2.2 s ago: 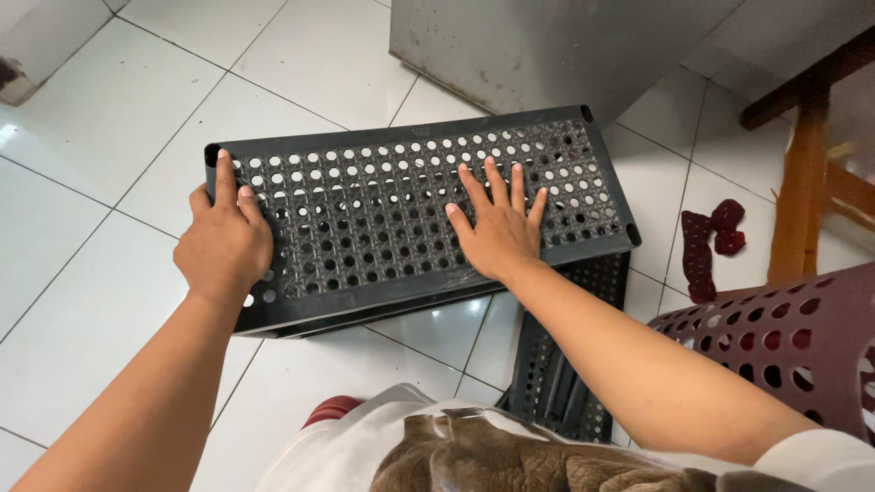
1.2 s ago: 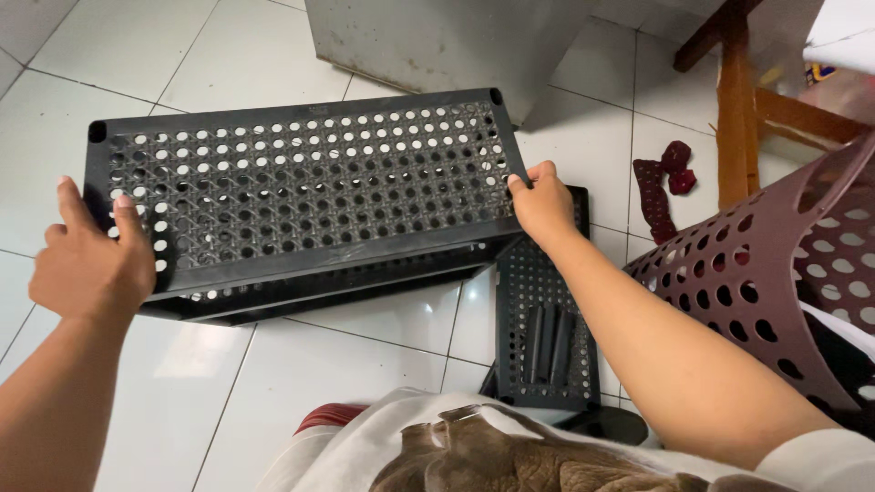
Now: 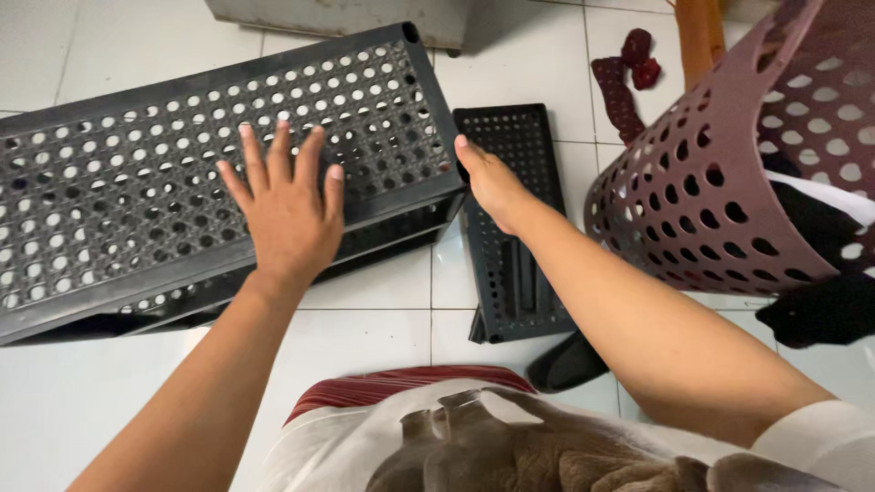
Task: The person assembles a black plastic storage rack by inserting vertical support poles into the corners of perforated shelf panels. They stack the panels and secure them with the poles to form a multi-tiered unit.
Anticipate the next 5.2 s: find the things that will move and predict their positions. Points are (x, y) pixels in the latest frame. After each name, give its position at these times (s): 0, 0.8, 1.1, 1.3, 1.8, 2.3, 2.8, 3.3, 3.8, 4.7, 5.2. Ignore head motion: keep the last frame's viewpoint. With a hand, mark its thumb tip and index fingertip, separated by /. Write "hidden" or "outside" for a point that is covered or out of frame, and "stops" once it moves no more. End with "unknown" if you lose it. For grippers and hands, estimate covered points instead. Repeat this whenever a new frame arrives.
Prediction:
black plastic tiered rack: (219, 184) (212, 212) stops
black plastic support pole: (522, 277) (522, 277) (546, 247) (538, 265) (557, 170) (525, 102) (487, 127) (480, 130) (480, 147) (471, 154) (470, 163)
left hand: (336, 170)/(317, 131) (444, 308)/(451, 296) (440, 310)/(447, 297) (447, 300)/(458, 280) (456, 231)/(454, 161) (442, 219)/(438, 151) (466, 219)/(452, 136) (501, 156)/(479, 103) (492, 178)/(480, 135) (476, 181)/(477, 141) (484, 184)/(480, 152)
right hand: (466, 137)/(448, 150) (529, 290)/(541, 286) (534, 297)/(550, 295) (531, 303)/(541, 313) (529, 213)/(527, 218) (478, 172)/(490, 162) (463, 184)/(477, 160) (480, 195)/(480, 175) (462, 82)/(465, 116) (478, 87)/(479, 130) (486, 98)/(467, 129)

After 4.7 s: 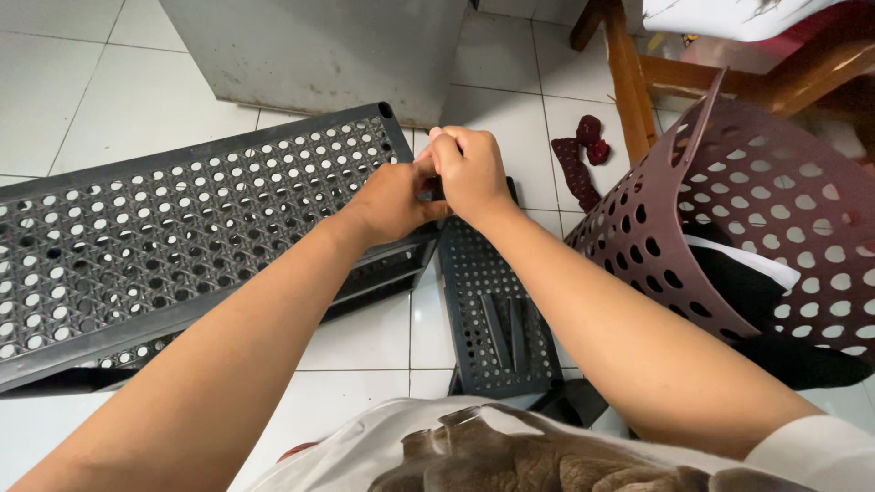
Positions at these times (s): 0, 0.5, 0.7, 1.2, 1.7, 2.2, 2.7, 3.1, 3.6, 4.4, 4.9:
black plastic tiered rack: (202, 246) (202, 246) (202, 246) (202, 246) (187, 214) (168, 199) (165, 195) (154, 212) (98, 240) (35, 227) (35, 227)
black plastic support pole: (436, 189) (435, 197) (435, 196) (443, 178) (427, 201) (384, 227) (381, 248) (352, 294) (231, 357) (153, 332) (153, 332)
left hand: (442, 212)/(442, 178) (448, 214)/(445, 187) (447, 212)/(442, 182) (408, 249)/(396, 176) (362, 265)/(396, 202) (385, 285)/(362, 208) (392, 283)/(382, 256) (366, 320)/(358, 261) (256, 376)/(244, 347) (381, 280)/(360, 271) (423, 295)/(425, 290)
right hand: (434, 132)/(439, 168) (441, 141)/(428, 167) (444, 138)/(431, 161) (454, 113)/(432, 159) (435, 139)/(411, 183) (413, 184)/(403, 175) (399, 215)/(399, 208) (386, 179)/(407, 134) (332, 212)/(356, 204) (526, 309)/(527, 300) (521, 336)/(522, 320)

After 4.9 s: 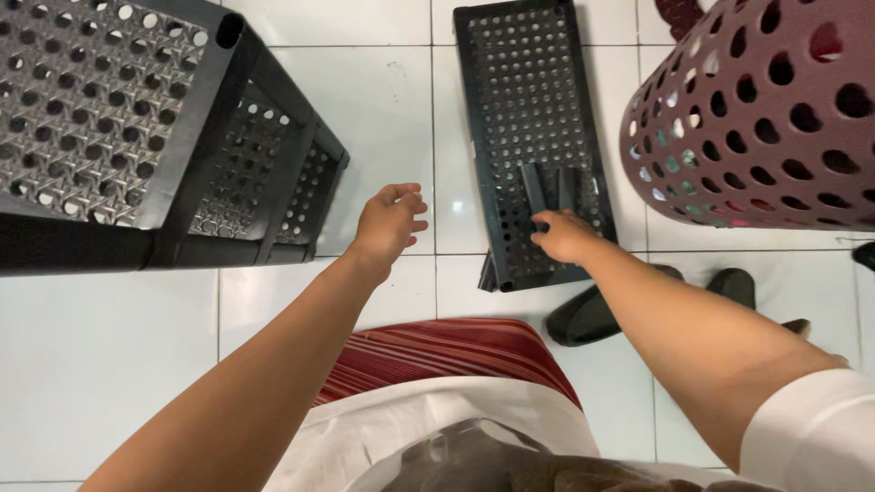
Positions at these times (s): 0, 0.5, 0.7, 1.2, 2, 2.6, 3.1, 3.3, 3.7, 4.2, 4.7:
black plastic tiered rack: (130, 144) (130, 144) (130, 144) (130, 144) (130, 144) (130, 144) (130, 144) (130, 144) (130, 144) outside outside
black plastic support pole: (535, 195) (515, 188) (440, 94) outside (35, 24) (103, 52) (120, 66) (117, 75) (132, 68) (161, 24) outside
left hand: (413, 199)/(417, 191) (417, 182)/(416, 176) (435, 107)/(368, 63) outside outside outside outside outside outside outside (41, 195)/(61, 185)
right hand: (534, 240)/(537, 221) (519, 222)/(526, 223) (459, 138)/(456, 142) (256, 43)/(271, 3) (194, 83)/(191, 63) (188, 108)/(212, 90) (173, 96)/(190, 51) (178, 101)/(207, 84) (187, 102)/(222, 102) (221, 90)/(240, 56) (348, 126)/(331, 77)

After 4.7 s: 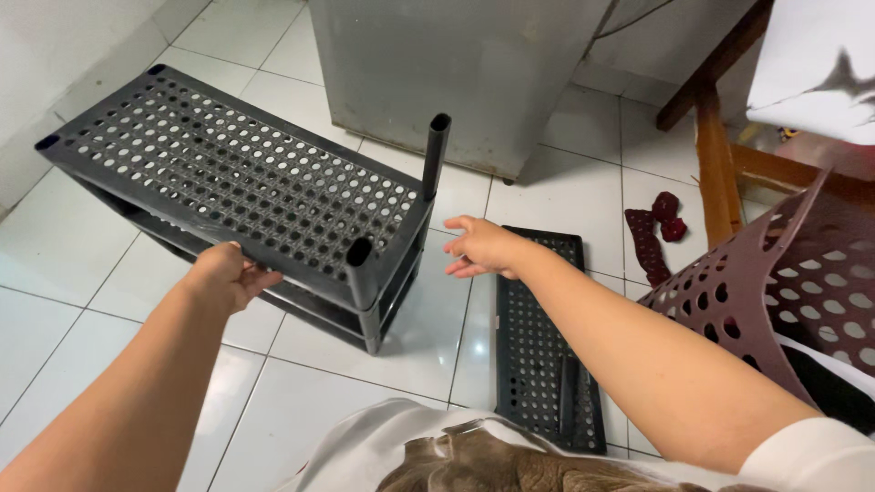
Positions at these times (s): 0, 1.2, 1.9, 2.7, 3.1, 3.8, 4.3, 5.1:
black plastic tiered rack: (246, 191) (357, 202) (350, 229) (338, 223) (346, 199) stops
left hand: (247, 253)/(262, 250) (293, 238)/(309, 259) (161, 280)/(183, 313) (182, 218)/(154, 188) (220, 212)/(194, 185) (205, 215)/(179, 189) (446, 185)/(433, 155) (450, 194)/(437, 158)
right hand: (457, 253)/(449, 226) (495, 204)/(495, 214) (444, 221)/(430, 248) (309, 218)/(317, 167) (219, 208)/(206, 182) (290, 179)/(287, 150) (463, 170)/(473, 139) (456, 172)/(468, 141)

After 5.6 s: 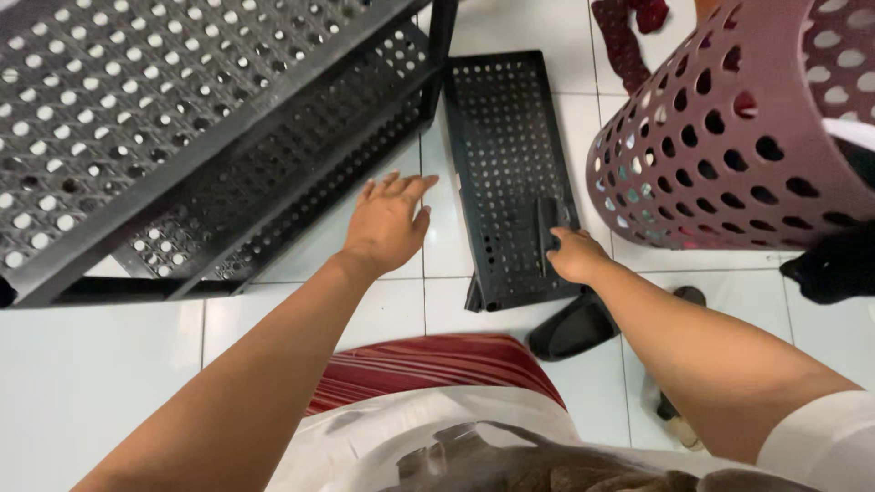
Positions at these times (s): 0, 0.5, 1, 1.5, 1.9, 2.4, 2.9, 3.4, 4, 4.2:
black plastic tiered rack: (205, 130) (205, 130) (205, 130) (205, 130) (205, 130) (215, 201) (193, 226) (218, 245) stops
black plastic support pole: (547, 235) (572, 218) (551, 197) (210, 46) (109, 149) (178, 151) (137, 138) outside outside outside
left hand: (424, 212)/(433, 177) (402, 268)/(406, 241) (395, 264)/(395, 230) (208, 164)/(151, 96) (152, 180)/(110, 164) (14, 255)/(37, 257) (44, 280)/(116, 278) (111, 254)/(130, 266) (20, 254)/outside outside
right hand: (548, 252)/(557, 225) (552, 262)/(550, 242) (509, 230)/(537, 199) (226, 164)/(226, 123) (173, 225)/(158, 196) (177, 154)/(177, 175) (114, 165)/(141, 166) outside outside outside

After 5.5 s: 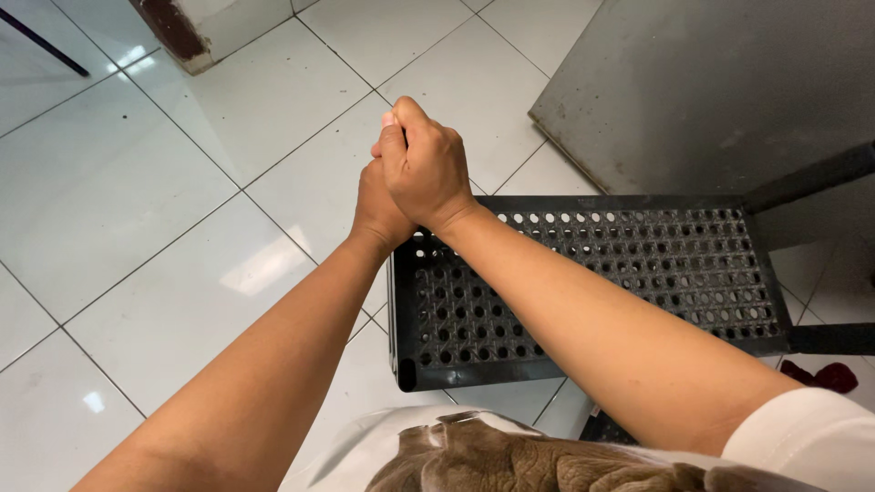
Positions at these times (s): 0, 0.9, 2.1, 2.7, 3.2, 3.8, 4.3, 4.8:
black plastic support pole: hidden (372, 145) (444, 119) hidden hidden hidden hidden hidden
black plastic support pole: (583, 481) (583, 481) (583, 481) (583, 481) (583, 481) (635, 462) (562, 412) (572, 410)
left hand: (433, 178)/(421, 179) (404, 156)/(388, 167) (400, 256)/(413, 270) (549, 381)/(550, 382) (538, 371)/(536, 377) (538, 366)/(536, 372) (529, 369)/(523, 372) (446, 312)/(416, 277)
right hand: (387, 116)/(394, 139) (467, 218)/(482, 173) (607, 409)/(618, 372) outside/(633, 487) (600, 486)/(625, 456) (605, 470)/(618, 457) (592, 426)/(589, 420) (603, 436)/(615, 427)

